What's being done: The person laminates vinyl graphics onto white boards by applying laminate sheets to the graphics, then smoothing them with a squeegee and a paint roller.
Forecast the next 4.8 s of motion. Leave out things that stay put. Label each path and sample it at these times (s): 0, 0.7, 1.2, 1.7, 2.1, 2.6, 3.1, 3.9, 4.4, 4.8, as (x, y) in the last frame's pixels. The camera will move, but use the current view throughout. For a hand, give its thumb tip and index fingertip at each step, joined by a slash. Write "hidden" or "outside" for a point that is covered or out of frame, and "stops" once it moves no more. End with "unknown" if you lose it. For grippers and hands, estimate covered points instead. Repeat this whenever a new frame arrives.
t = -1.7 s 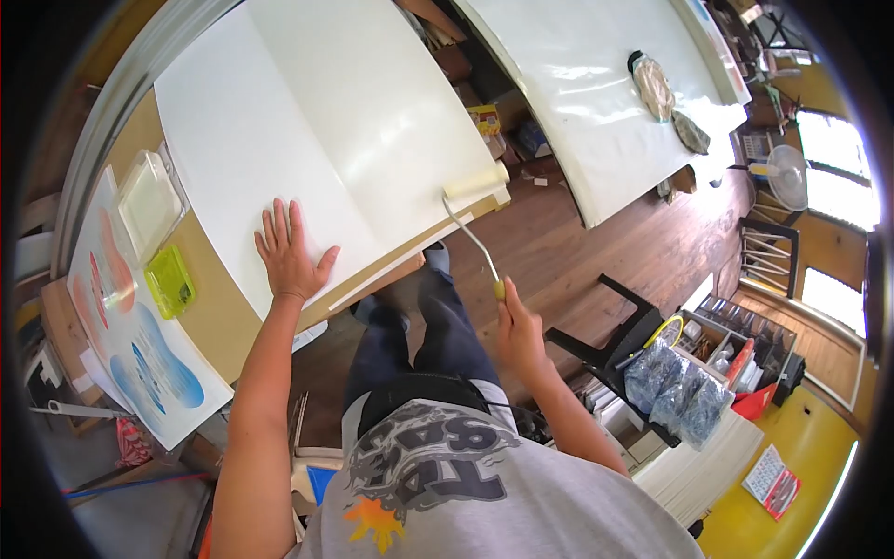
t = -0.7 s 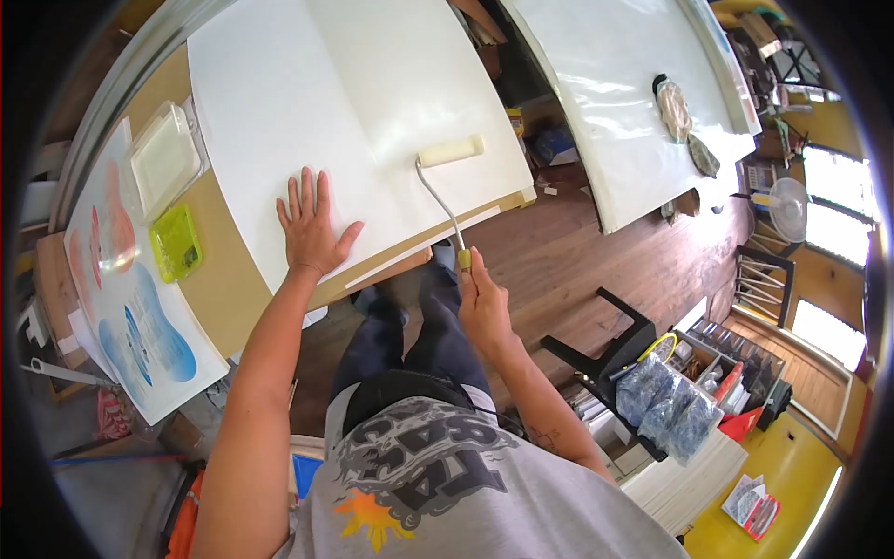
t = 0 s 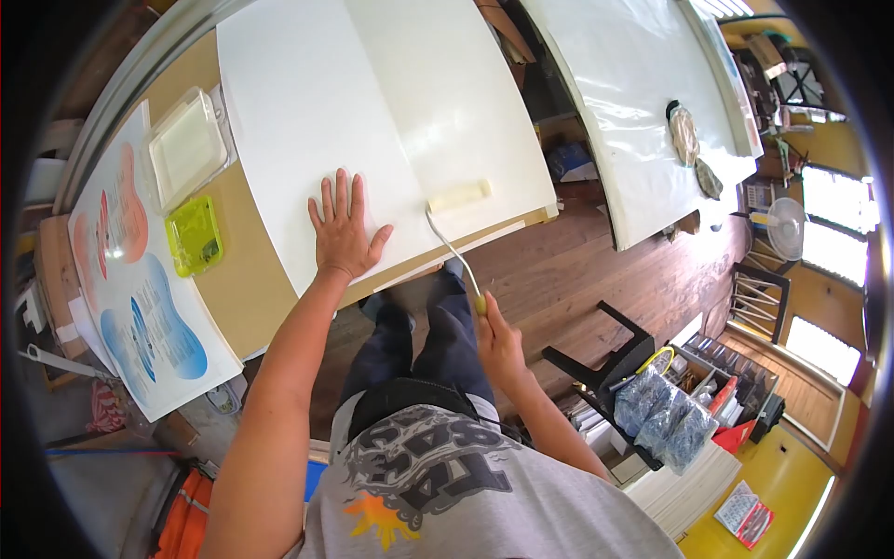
paint roller: (458, 197) (433, 62) outside outside outside outside outside (524, 14) outside outside
creased white sheet with red and blue print: (385, 120) (370, 106) (360, 90) (366, 85) (366, 95) (358, 76) (363, 82) (373, 91) (375, 83) (370, 73)
right hand: (482, 323)/(487, 295) (469, 184)/(472, 169) (416, 13)/(418, 3) (443, 72)/(445, 57) (452, 65)/(455, 50) (369, 1)/outside (436, 67)/(439, 45) (543, 129)/(546, 112) (502, 36)/(512, 16) outside

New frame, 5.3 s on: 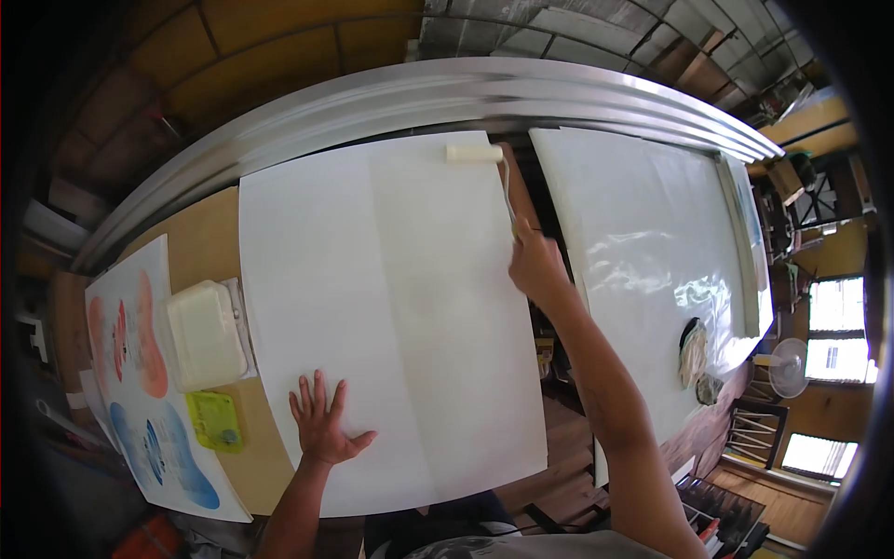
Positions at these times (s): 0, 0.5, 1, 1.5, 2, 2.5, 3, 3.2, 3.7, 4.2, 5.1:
paint roller: (474, 154) (472, 244) (173, 363) (177, 367) (171, 367) (294, 230) (382, 157) (382, 161) (475, 155) (393, 193) (414, 251)
creased white sheet with red and blue print: (391, 314) (389, 331) (360, 346) (353, 351) (355, 348) (377, 352) (390, 343) stops
right hand: (518, 248)/(520, 229) (521, 358)/(527, 323) (280, 422)/(262, 394) (248, 406)/(238, 380) (274, 410)/(247, 388) (376, 361)/(378, 334) (434, 238)/(435, 217) (434, 240)/(434, 220) (518, 232)/(518, 215) (451, 272)/(450, 256) (477, 361)/(480, 332)

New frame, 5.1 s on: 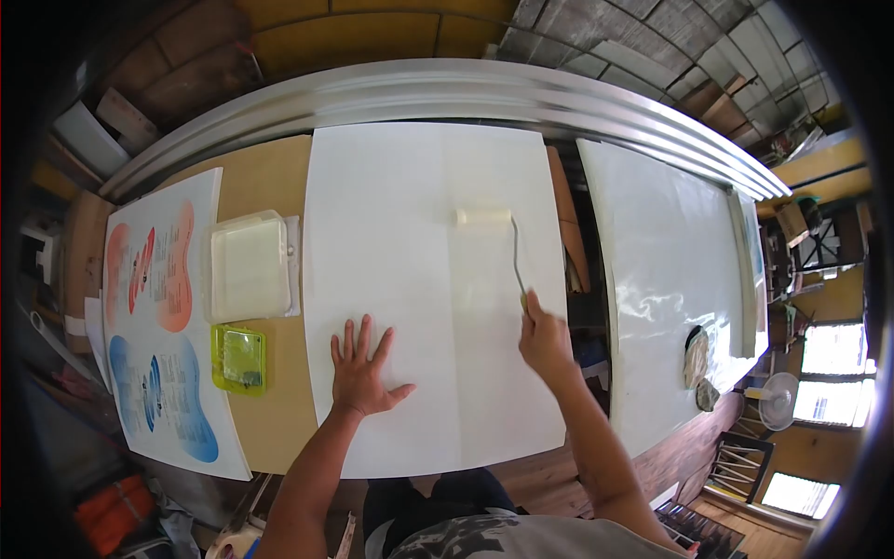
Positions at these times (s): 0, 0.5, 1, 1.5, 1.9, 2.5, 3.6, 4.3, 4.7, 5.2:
paint roller: (483, 215) (484, 148) (507, 142) (537, 227) (545, 278) (507, 228) (465, 188) (498, 501) (578, 358) (554, 508)
creased white sheet with red and blue print: (450, 297) (447, 298) (443, 290) (457, 295) (467, 299) (467, 327) (420, 358) (452, 372) (468, 378) (467, 366)
right hand: (527, 319)/(530, 295) (518, 229)/(520, 212) (535, 223)/(539, 211) (559, 335)/(568, 309) (575, 382)/(580, 355) (524, 319)/(532, 290) (490, 272)/(497, 258) outside/(525, 557) (579, 428)/(585, 410) (575, 558)/(578, 543)

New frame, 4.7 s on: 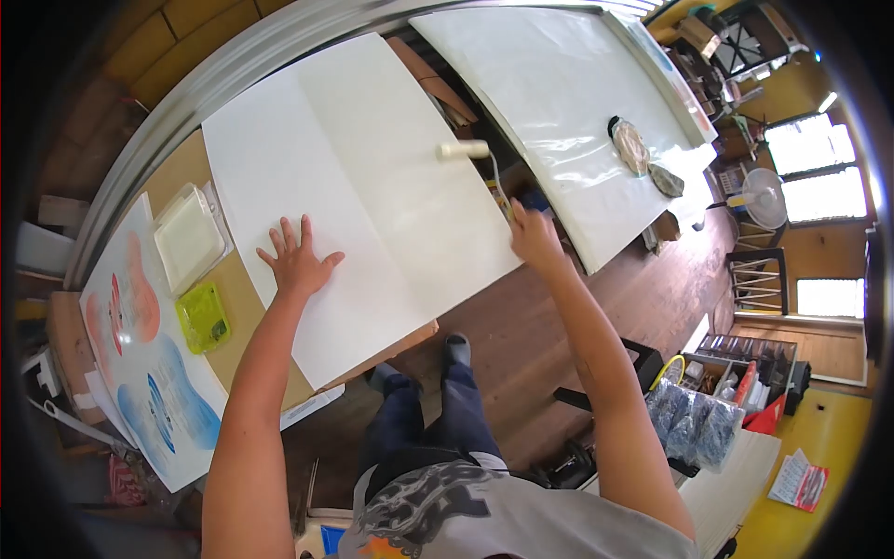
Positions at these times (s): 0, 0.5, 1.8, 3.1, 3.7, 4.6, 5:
paint roller: (464, 150) (537, 318) (187, 251) (180, 241) stops
creased white sheet with red and blue print: (363, 203) (359, 195) (281, 226) (369, 168) (400, 152) (463, 146) (405, 155)
left hand: (338, 257)/(303, 218) (338, 255)/(300, 228) (337, 487)/(333, 488) (299, 355)/(289, 349) (335, 331)/(321, 327) (496, 303)/(455, 260) (496, 296)/(463, 259)
right hand: (514, 221)/(513, 203) (609, 383)/(602, 362) (203, 309)/(201, 273) (495, 202)/(499, 205) (502, 232)/(503, 230) (499, 238)/(476, 220) (473, 236)/(465, 228)

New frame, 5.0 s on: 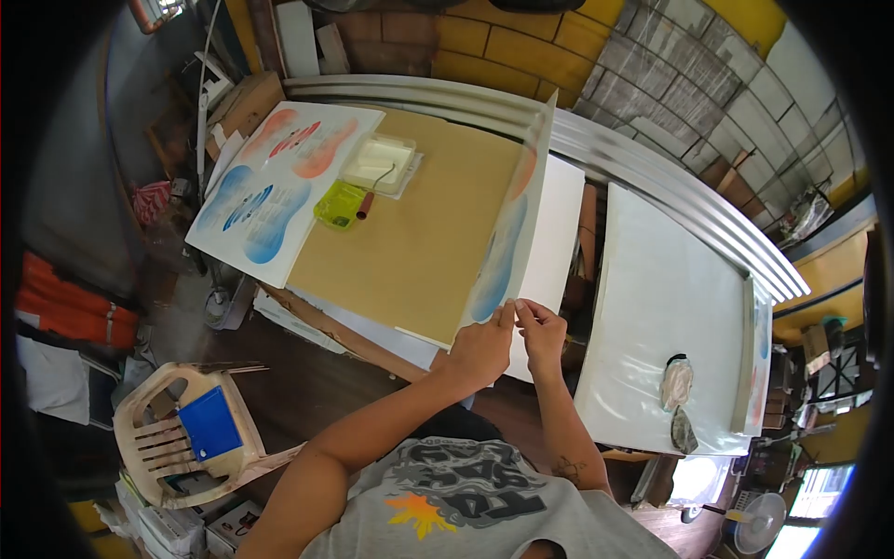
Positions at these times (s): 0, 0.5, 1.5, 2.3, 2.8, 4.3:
creased white sheet with red and blue print: (524, 231) (518, 245) (534, 241) (526, 227) (624, 239) (601, 358)
left hand: (499, 341)/(502, 306) (470, 309)/(463, 286) (421, 321)/(427, 283) (418, 356)/(433, 319) (416, 351)/(433, 318) (518, 328)/(518, 329)
right hand: (518, 302)/(519, 301) (517, 299)/(521, 293) (536, 314)/(540, 322) (464, 282)/(467, 290) (699, 272)/(704, 281) (488, 367)/(494, 370)

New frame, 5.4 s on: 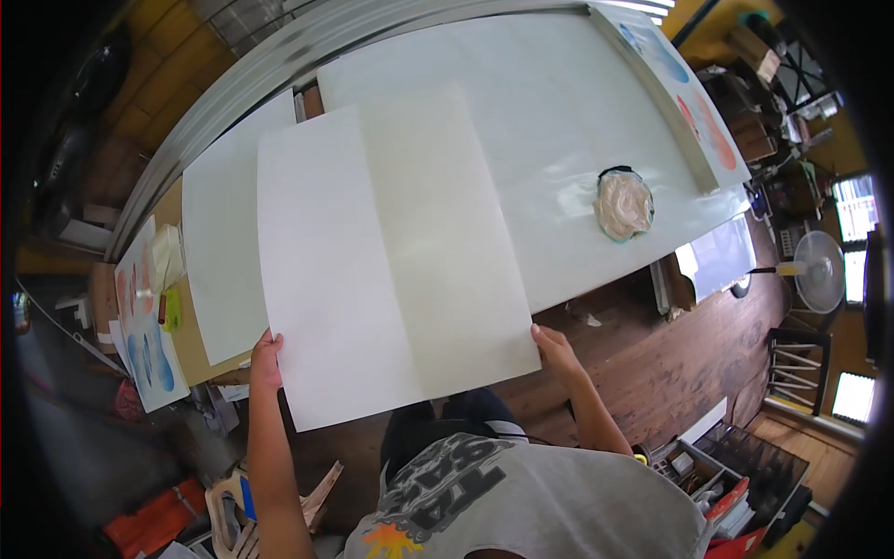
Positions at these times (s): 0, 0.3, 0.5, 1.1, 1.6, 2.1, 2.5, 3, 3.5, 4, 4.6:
creased white sheet with red and blue print: (391, 259) (405, 251) (415, 228) (421, 216) (425, 195) (424, 192) (428, 193) (421, 193) (428, 211) (416, 200) (413, 202)
plastic-wrapped smoothing pad: (623, 204) (623, 204) (623, 204) (612, 190) (618, 159) (451, 183) (461, 94) (470, 121) (390, 75) (395, 178) (414, 184)
left hand: (283, 333)/(287, 315) (306, 315)/(310, 300) (333, 285)/(351, 278) (342, 242)/(331, 223) (487, 281)/(476, 246) (464, 283)/(430, 255) (463, 275)/(428, 253) (463, 273)/(430, 250) (465, 280)/(432, 259) (463, 272)/(428, 253) (465, 271)/(433, 253)
right hand: (533, 325)/(519, 329) (571, 307)/(518, 322) (429, 335)/(434, 335) (607, 202)/(614, 166) (617, 174)/(620, 171) (432, 235)/(437, 227) (455, 128)/(464, 127) (491, 159)/(483, 150) (389, 82)/(399, 79) (410, 230)/(401, 222) (428, 229)/(428, 218)

